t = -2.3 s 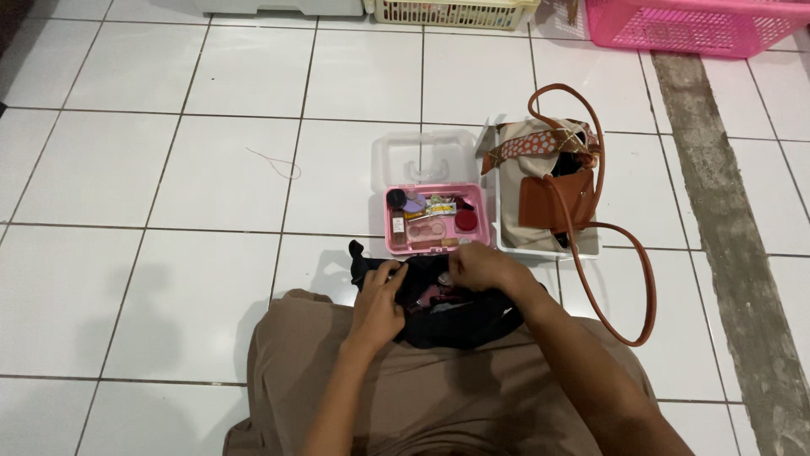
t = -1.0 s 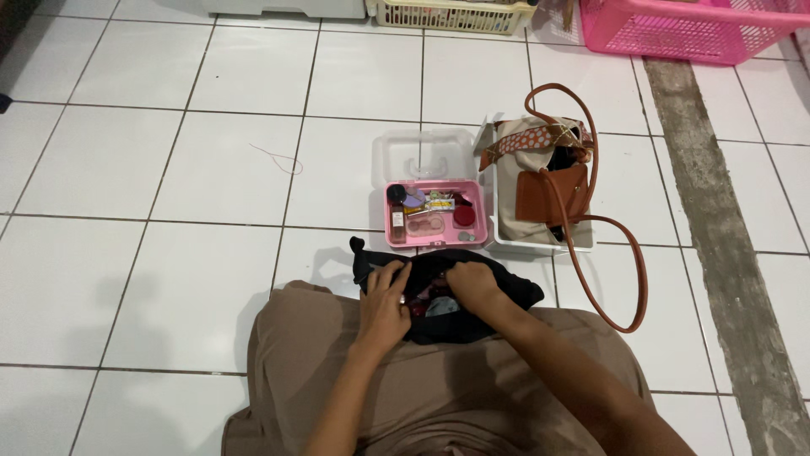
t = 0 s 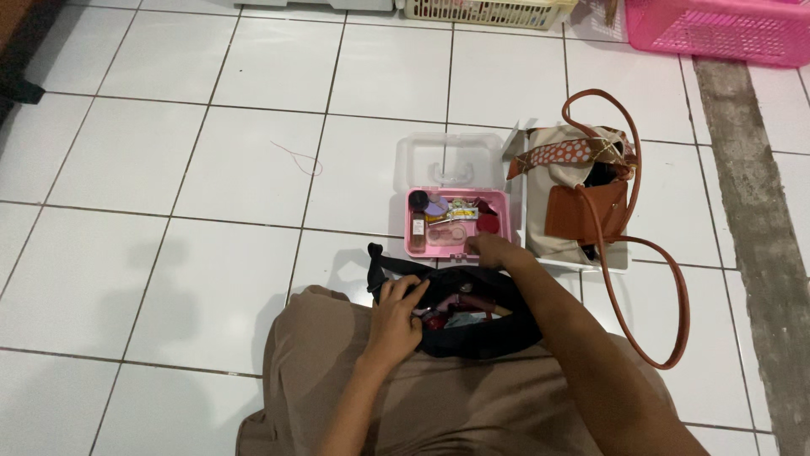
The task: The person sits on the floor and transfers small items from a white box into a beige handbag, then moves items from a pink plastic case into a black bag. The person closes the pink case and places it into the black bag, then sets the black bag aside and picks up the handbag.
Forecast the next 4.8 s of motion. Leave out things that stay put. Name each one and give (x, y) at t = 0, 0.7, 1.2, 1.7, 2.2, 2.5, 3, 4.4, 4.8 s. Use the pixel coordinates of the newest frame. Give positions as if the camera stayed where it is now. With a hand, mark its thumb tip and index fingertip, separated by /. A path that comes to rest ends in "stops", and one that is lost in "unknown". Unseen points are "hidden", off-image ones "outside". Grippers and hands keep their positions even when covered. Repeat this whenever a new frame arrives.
small round gray container: hidden (461, 251) (466, 284) hidden hidden hidden hidden hidden hidden
round red jar: (487, 224) (487, 224) (487, 224) (482, 228) (477, 233) (473, 236) (464, 298) (502, 307) (502, 307)
dark red lip tint: (485, 208) (485, 208) (485, 208) (485, 208) (485, 208) (485, 208) (485, 208) hidden (474, 252)
right hand: (475, 264)/(468, 251) (464, 257)/(467, 249) (472, 290)/(475, 282) (485, 241)/(483, 237) (471, 241)/(472, 224) (468, 252)/(473, 229) (470, 312)/(456, 285) (478, 243)/(474, 236) (476, 267)/(469, 248)

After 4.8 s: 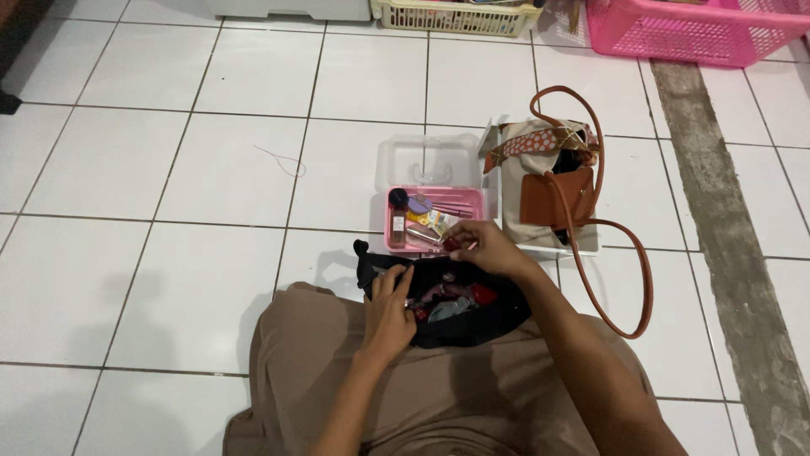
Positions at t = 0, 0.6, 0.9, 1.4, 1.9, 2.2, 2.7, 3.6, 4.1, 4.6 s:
slim silver tube: (423, 237) (423, 237) (423, 237) (422, 230) (429, 290) (437, 305) stops
eyelash curler with green handles: (439, 204) (439, 204) (439, 204) (439, 204) (439, 204) (439, 204) (450, 228) (442, 258) (429, 308) (429, 309)
small white tube: hidden hidden hidden hidden hidden hidden hidden (449, 237) (449, 237) (445, 258)
right hand: (455, 258)/(448, 240) (457, 249)/(450, 247) (429, 229)/(425, 224) (438, 239)/(436, 229) (444, 294)/(440, 282) (441, 276)/(438, 267) (458, 244)/(449, 234) (449, 278)/(447, 273) (439, 298)/(427, 292) (448, 246)/(453, 233)

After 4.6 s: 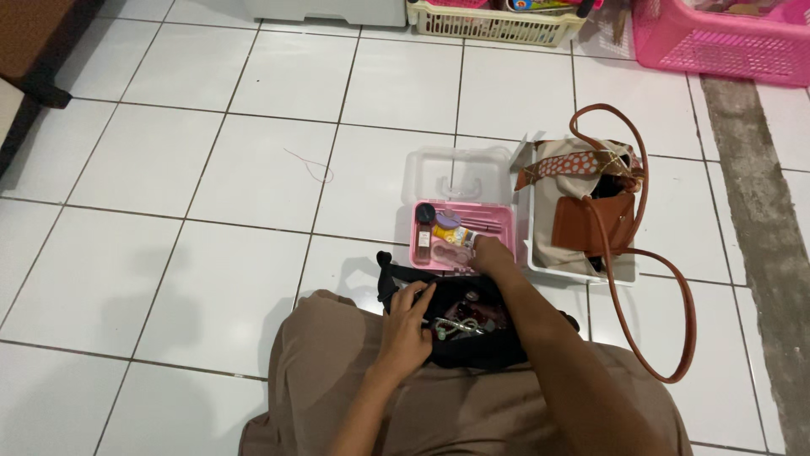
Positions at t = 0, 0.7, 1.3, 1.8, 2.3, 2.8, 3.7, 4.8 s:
small white tube: (469, 279) (461, 310) hidden hidden hidden hidden hidden hidden
small clear jar: hidden hidden hidden hidden (473, 241) (462, 309) hidden hidden
round purple compact: (448, 219) (448, 219) (448, 219) (448, 219) (458, 230) (462, 234) (460, 241) (449, 320)
right hand: (471, 262)/(477, 249) (469, 314)/(463, 306) (471, 232)/(469, 226) (458, 233)/(448, 221) (474, 247)/(478, 243) (463, 315)/(462, 308) (469, 246)/(464, 230) (478, 239)/(477, 236)

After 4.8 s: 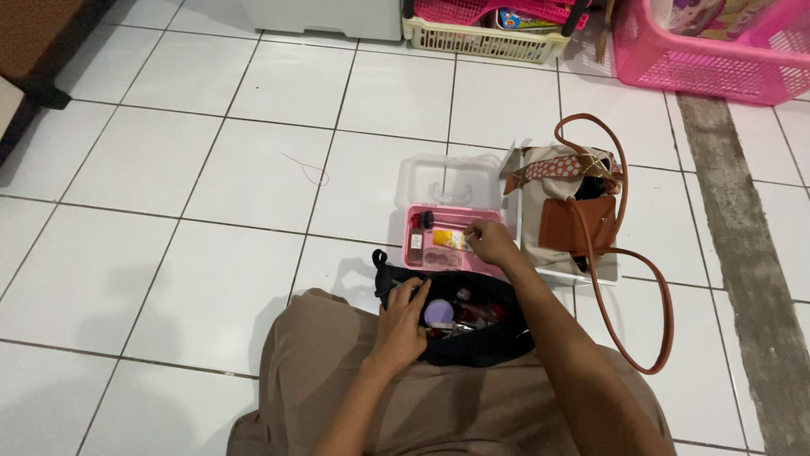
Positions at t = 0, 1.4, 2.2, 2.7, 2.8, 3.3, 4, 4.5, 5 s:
yellow and white tube: (452, 239) (456, 292) hidden hidden hidden hidden hidden hidden hidden
pink makeup pencil: (453, 224) (453, 224) (453, 224) (449, 236) (450, 236) (474, 241) (457, 321) stops
right hand: (467, 239)/(467, 237) (479, 300)/(472, 288) (457, 234)/(455, 227) (469, 253)/(466, 243) (468, 253)/(467, 245) (469, 255)/(467, 243) (466, 247)/(464, 238) (466, 257)/(462, 251) (457, 245)/(455, 240)

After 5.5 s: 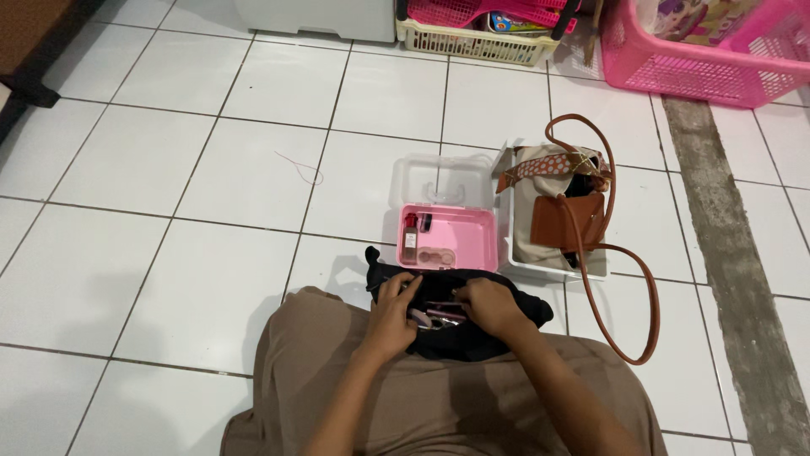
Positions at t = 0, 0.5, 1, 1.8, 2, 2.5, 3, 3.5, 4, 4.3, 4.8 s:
small black-lidded jar: (425, 222) (425, 222) (428, 227) (455, 307) hidden hidden hidden hidden hidden hidden hidden
red-capped bottle: (410, 238) (410, 238) (410, 238) (410, 238) (410, 238) (407, 233) (419, 229) (448, 255) (451, 316) (463, 309) (463, 309)
right hand: (464, 305)/(456, 298) (433, 233)/(429, 209) (428, 234)/(429, 229) (457, 303)/(453, 290) (466, 284)/(465, 286) (417, 246)/(404, 234) (410, 243)/(411, 239) (452, 272)/(448, 238) (467, 320)/(452, 306) (460, 246)/(454, 238) (449, 263)/(447, 246)

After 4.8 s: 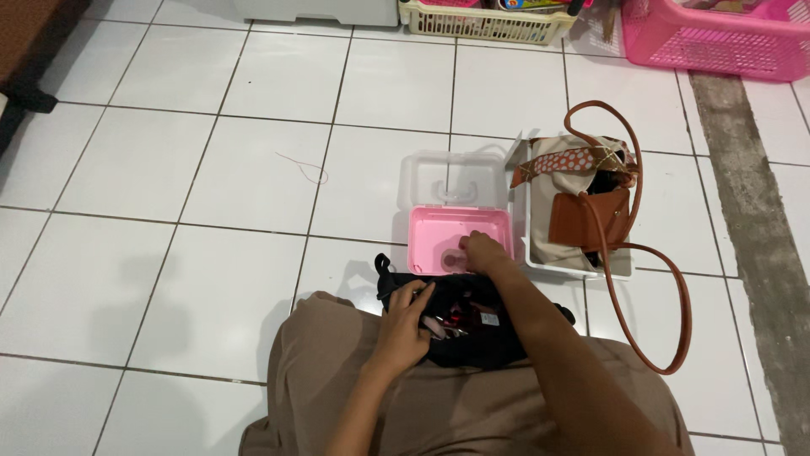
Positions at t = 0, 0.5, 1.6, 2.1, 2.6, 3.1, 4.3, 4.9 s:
small pink makeup palette: (457, 260) (479, 282) hidden hidden hidden hidden hidden hidden
left hand: (418, 333)/(432, 285) (421, 333)/(434, 285) (447, 309)/(444, 281) (392, 293)/(370, 271) (405, 294)/(401, 296) (398, 283)/(391, 287) (376, 188)/(400, 197) (384, 207)/(399, 202)
right hand: (465, 266)/(463, 248) (491, 281)/(482, 269) (556, 307)/(557, 298) (466, 297)/(462, 288) (424, 309)/(425, 299) (570, 311)/(571, 302) (504, 186)/(498, 195) (505, 203)/(494, 203)

